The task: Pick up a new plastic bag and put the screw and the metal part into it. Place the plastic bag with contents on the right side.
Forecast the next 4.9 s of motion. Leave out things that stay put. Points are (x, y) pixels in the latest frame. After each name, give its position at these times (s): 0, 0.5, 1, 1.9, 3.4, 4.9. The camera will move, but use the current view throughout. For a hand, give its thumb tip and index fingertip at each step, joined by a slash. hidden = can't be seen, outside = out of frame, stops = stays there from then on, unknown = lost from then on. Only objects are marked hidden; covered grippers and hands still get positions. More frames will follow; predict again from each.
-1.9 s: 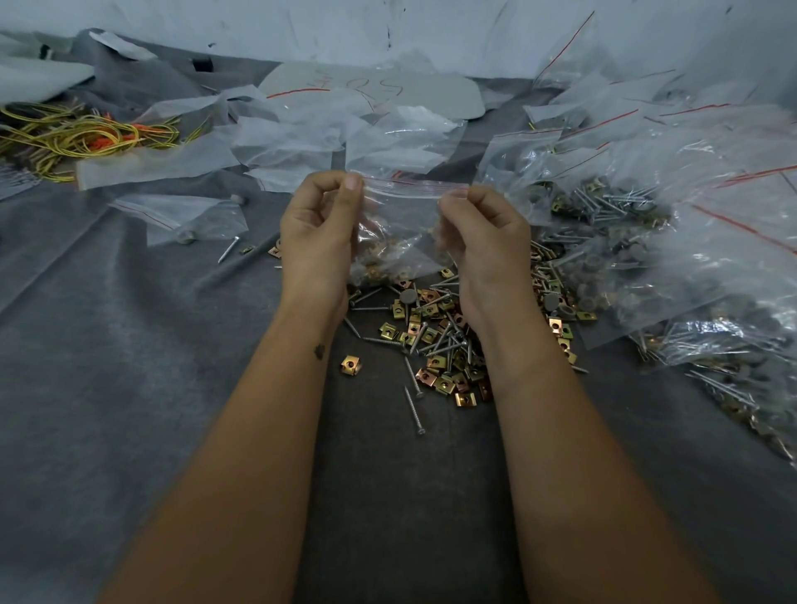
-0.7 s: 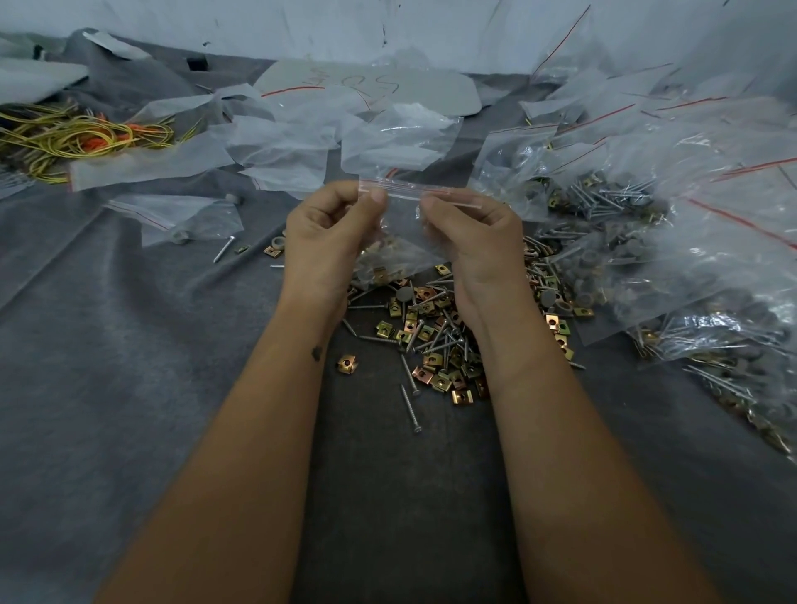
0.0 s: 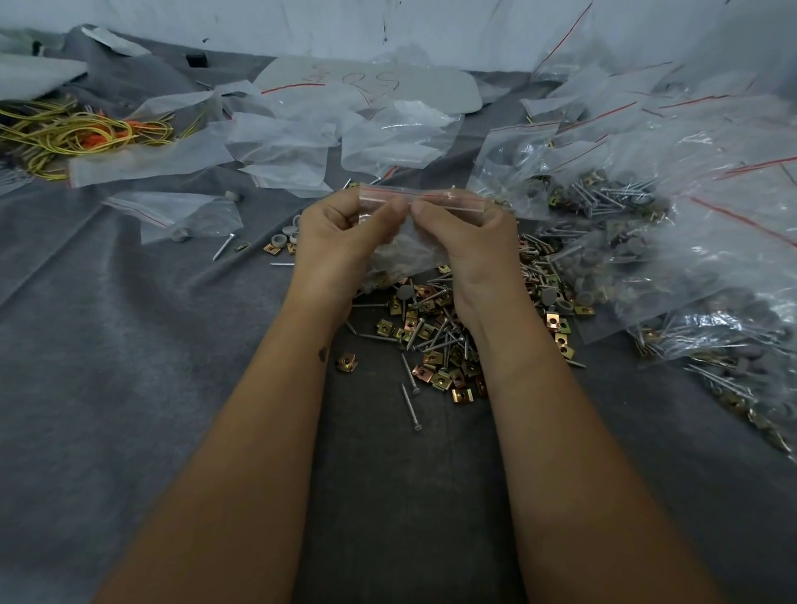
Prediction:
clear zip bag of screws and clips: (406, 237) (401, 214) (556, 151) (559, 117) stops
clear zip bag with red stripe: hidden hidden hidden hidden (421, 181) (430, 207)
left hand: (399, 208)/(406, 207) (351, 175)/(390, 189) (451, 174)/(456, 149) (329, 159)/(317, 109) (411, 197)/(412, 205) (426, 240)/(417, 219)
right hand: (409, 210)/(417, 203) (430, 190)/(421, 191) (582, 105)/(659, 97) (384, 205)/(368, 203) (468, 164)/(474, 159) (414, 218)/(425, 236)

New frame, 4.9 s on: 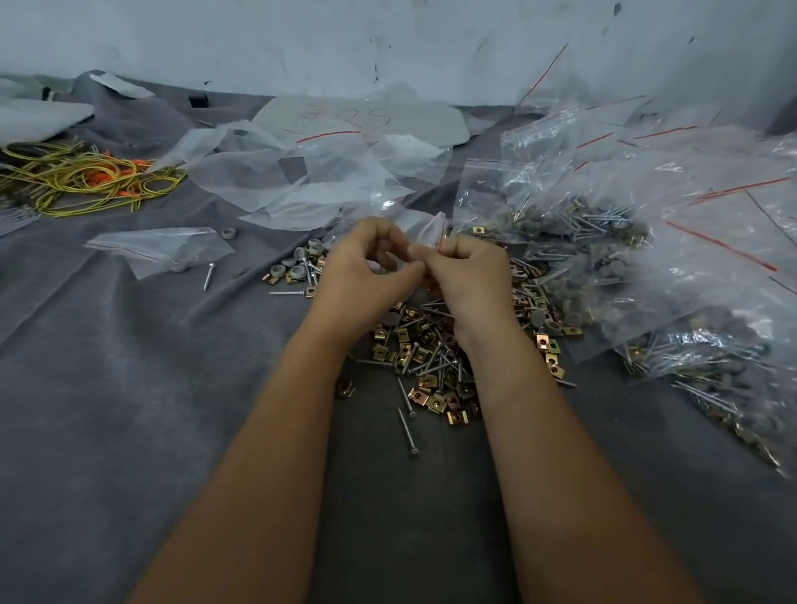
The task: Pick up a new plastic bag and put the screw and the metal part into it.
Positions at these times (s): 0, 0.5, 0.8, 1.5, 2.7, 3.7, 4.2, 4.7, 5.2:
clear zip bag with red stripe: (421, 237) (374, 224) (286, 208) (382, 256) (374, 244) (363, 241) stops
left hand: (418, 267)/(409, 248) (345, 218)/(353, 211) (264, 200)/(265, 189) (377, 258)/(380, 261) (369, 246)/(383, 241) (339, 243)/(354, 219) (362, 238)/(373, 233) (356, 241)/(377, 253) (356, 245)/(378, 232)
right hand: (407, 247)/(417, 263) (401, 246)/(398, 248) (483, 253)/(470, 236) (459, 252)/(459, 225) (424, 261)/(408, 241) (414, 250)/(400, 247) (414, 255)/(414, 256) (409, 260)/(397, 255) (393, 272)/(384, 269)

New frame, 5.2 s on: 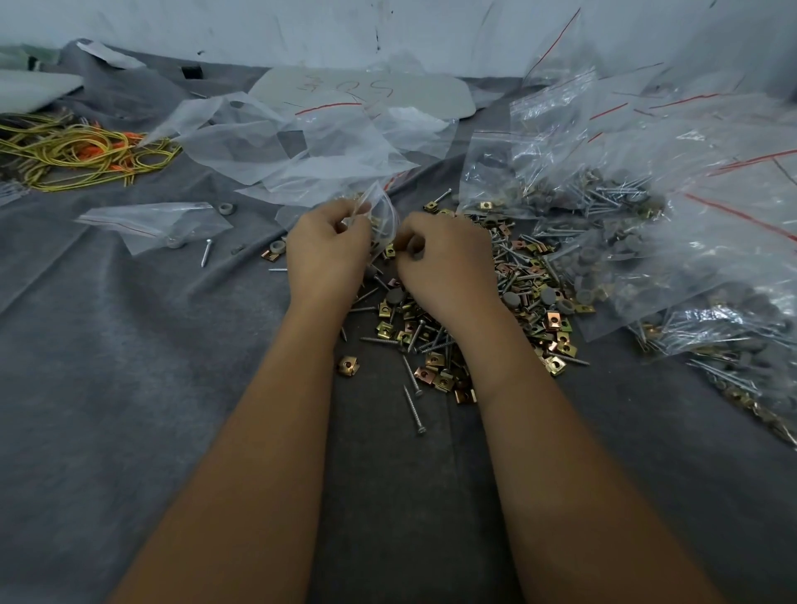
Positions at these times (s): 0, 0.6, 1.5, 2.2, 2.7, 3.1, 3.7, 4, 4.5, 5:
clear zip bag with red stripe: (372, 212) (367, 216) (351, 223) (358, 225) (334, 206) (355, 220) (367, 234) (356, 225) (350, 218) (358, 226)
left hand: (359, 219)/(382, 205) (344, 210)/(371, 221) (330, 204)/(352, 211) (342, 205)/(357, 209) (301, 189)/(322, 183) (333, 198)/(357, 202) (352, 207)/(367, 223) (329, 205)/(340, 221) (320, 202)/(340, 213) (336, 204)/(345, 221)
right hand: (398, 247)/(388, 245) (406, 243)/(384, 227) (368, 252)/(377, 256) (392, 240)/(397, 240) (383, 245)/(385, 248) (389, 263)/(392, 262) (392, 221)/(385, 212) (405, 235)/(393, 224) (388, 254)/(391, 246) (387, 229)/(373, 194)

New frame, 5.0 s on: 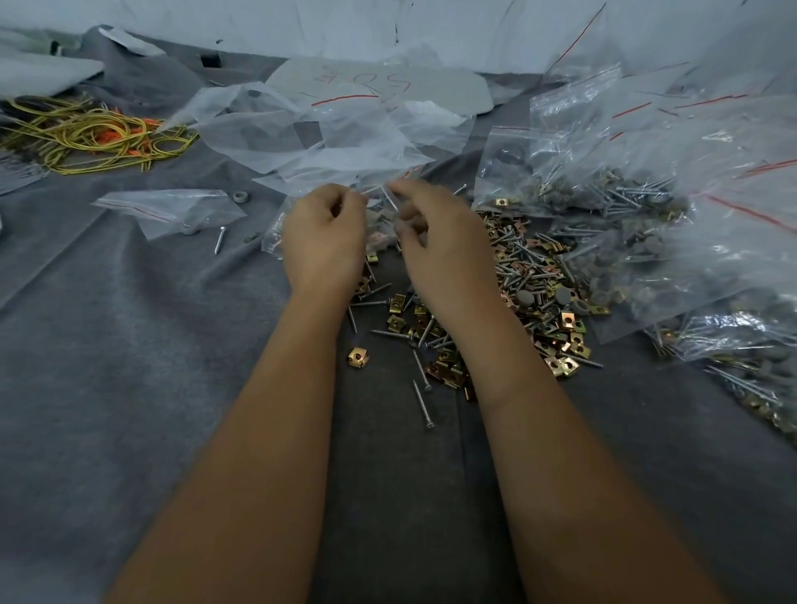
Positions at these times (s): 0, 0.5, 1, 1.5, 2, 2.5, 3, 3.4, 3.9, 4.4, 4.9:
clear zip bag with red stripe: (372, 218) (360, 210) (375, 221) (359, 211) (362, 211) (357, 210) (357, 208) (375, 219) (374, 212) (386, 206) (396, 212)
left hand: (351, 195)/(359, 213) (330, 195)/(356, 189) (354, 197)/(366, 215) (330, 192)/(353, 199) (335, 194)/(355, 206) (328, 196)/(354, 195) (327, 195)/(352, 191) (354, 198)/(365, 213) (348, 188)/(372, 195) (352, 188)/(380, 187) (367, 193)/(378, 209)
right hand: (401, 222)/(389, 186) (384, 277)/(369, 274) (420, 211)/(412, 207) (378, 283)/(388, 265) (416, 231)/(420, 234) (405, 216)/(409, 196) (382, 259)/(391, 257) (427, 212)/(428, 215) (445, 230)/(422, 230) (431, 271)/(401, 247) (501, 247)/(469, 241)

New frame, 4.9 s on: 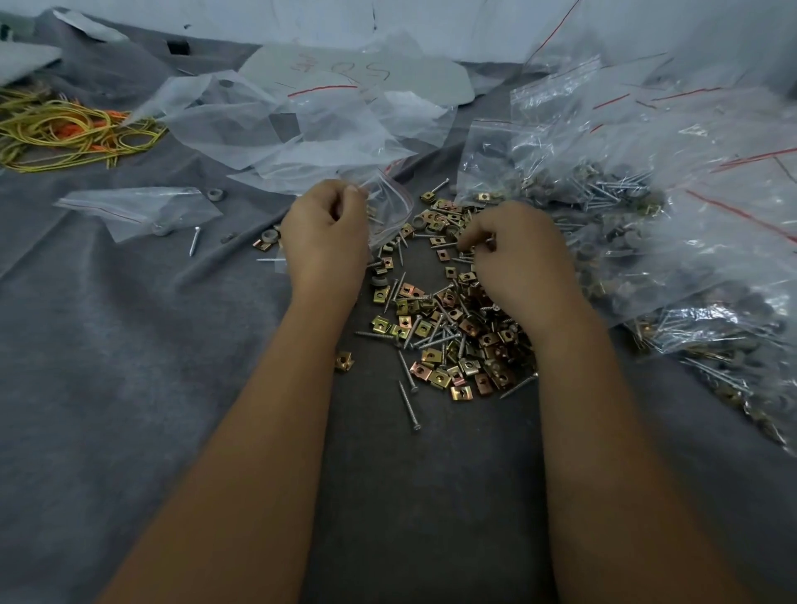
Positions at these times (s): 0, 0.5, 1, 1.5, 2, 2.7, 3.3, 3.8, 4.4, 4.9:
clear zip bag with red stripe: (377, 209) (388, 217) (409, 232) (407, 228) (407, 227) (399, 222) stops
left hand: (347, 190)/(359, 206) (364, 197)/(380, 210) (398, 208)/(407, 223) (389, 202)/(399, 221) (389, 201)/(396, 227) (373, 197)/(384, 219) (375, 200)/(383, 225) (368, 201)/(377, 226) (372, 199)/(383, 218) (374, 199)/(387, 220)
right hand: (484, 244)/(452, 238) (442, 262)/(423, 253) (465, 236)/(456, 215) (437, 235)/(452, 234) (424, 208)/(422, 212) (439, 230)/(444, 226) (419, 220)/(412, 202) (411, 292)/(420, 256) (428, 255)/(428, 257) (437, 223)/(430, 219)

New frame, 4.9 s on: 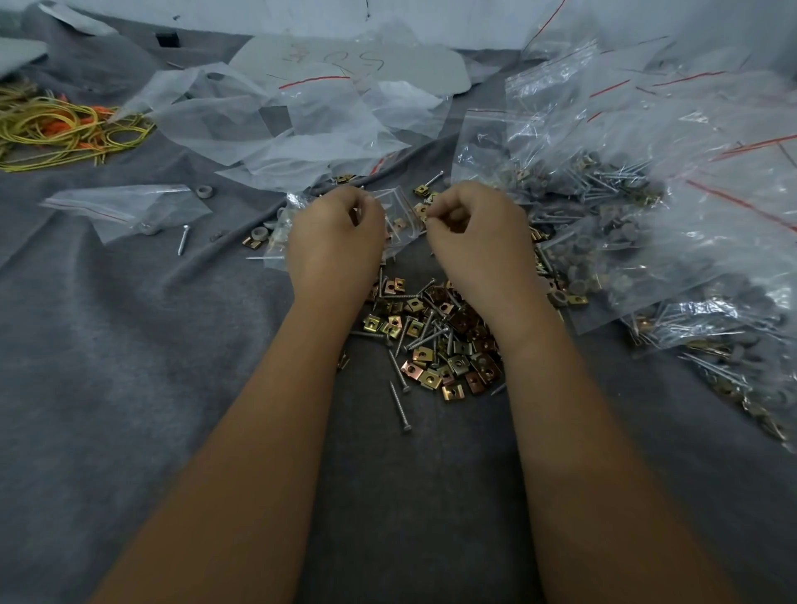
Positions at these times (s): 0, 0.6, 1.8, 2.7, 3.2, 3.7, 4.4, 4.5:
clear zip bag with red stripe: (389, 219) (386, 219) (417, 209) (418, 215) (408, 217) (408, 218) (412, 225) (412, 227)
left hand: (364, 195)/(378, 216) (359, 194)/(373, 212) (392, 178)/(406, 186) (369, 160)/(378, 183) (356, 166)/(362, 172) (366, 174)/(376, 183) (394, 189)/(404, 195) (397, 189)/(406, 195)
right hand: (429, 218)/(422, 215) (386, 282)/(391, 279) (445, 181)/(438, 185) (465, 174)/(459, 176) (459, 179)/(457, 180) (440, 188)/(445, 184) (432, 194)/(434, 186) (426, 194)/(430, 188)

